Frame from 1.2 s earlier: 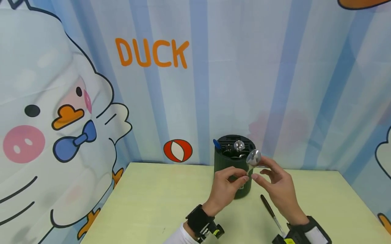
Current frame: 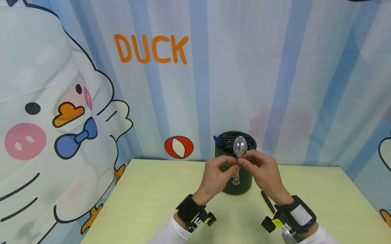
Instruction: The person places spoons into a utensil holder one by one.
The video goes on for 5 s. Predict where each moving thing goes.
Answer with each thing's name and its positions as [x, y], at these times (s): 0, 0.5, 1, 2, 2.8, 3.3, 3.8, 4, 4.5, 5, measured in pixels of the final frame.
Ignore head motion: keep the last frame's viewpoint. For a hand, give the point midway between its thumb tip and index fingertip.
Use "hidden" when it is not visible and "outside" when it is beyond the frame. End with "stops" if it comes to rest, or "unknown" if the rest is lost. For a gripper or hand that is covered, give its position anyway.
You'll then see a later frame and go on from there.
small ornate silver spoon: [238, 160] [238, 147] [239, 135] [235, 130] [234, 140] [233, 143] [232, 145] [232, 145] [230, 147] hidden
left hand: [236, 162] [236, 149] [236, 136] [231, 133] [230, 138] [230, 140] stops
right hand: [236, 157] [236, 144] [236, 132] [233, 129] [231, 141] [231, 145] [230, 147] [230, 146] [233, 140] unknown

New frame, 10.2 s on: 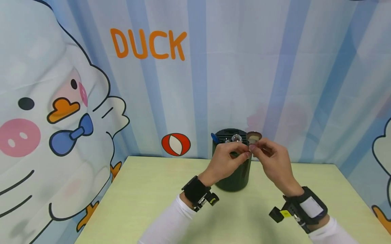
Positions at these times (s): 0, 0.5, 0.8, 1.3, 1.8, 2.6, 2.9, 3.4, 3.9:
black-handled spoon: [249, 153] [248, 135] [245, 130] [240, 129] [238, 133] [238, 139] stops
left hand: [245, 151] [243, 132] [242, 125] [237, 122] [234, 131] [234, 136] [234, 136] [234, 141] [233, 140]
right hand: [246, 146] [245, 127] [243, 120] [237, 118] [235, 127] [236, 138] [235, 138] stops

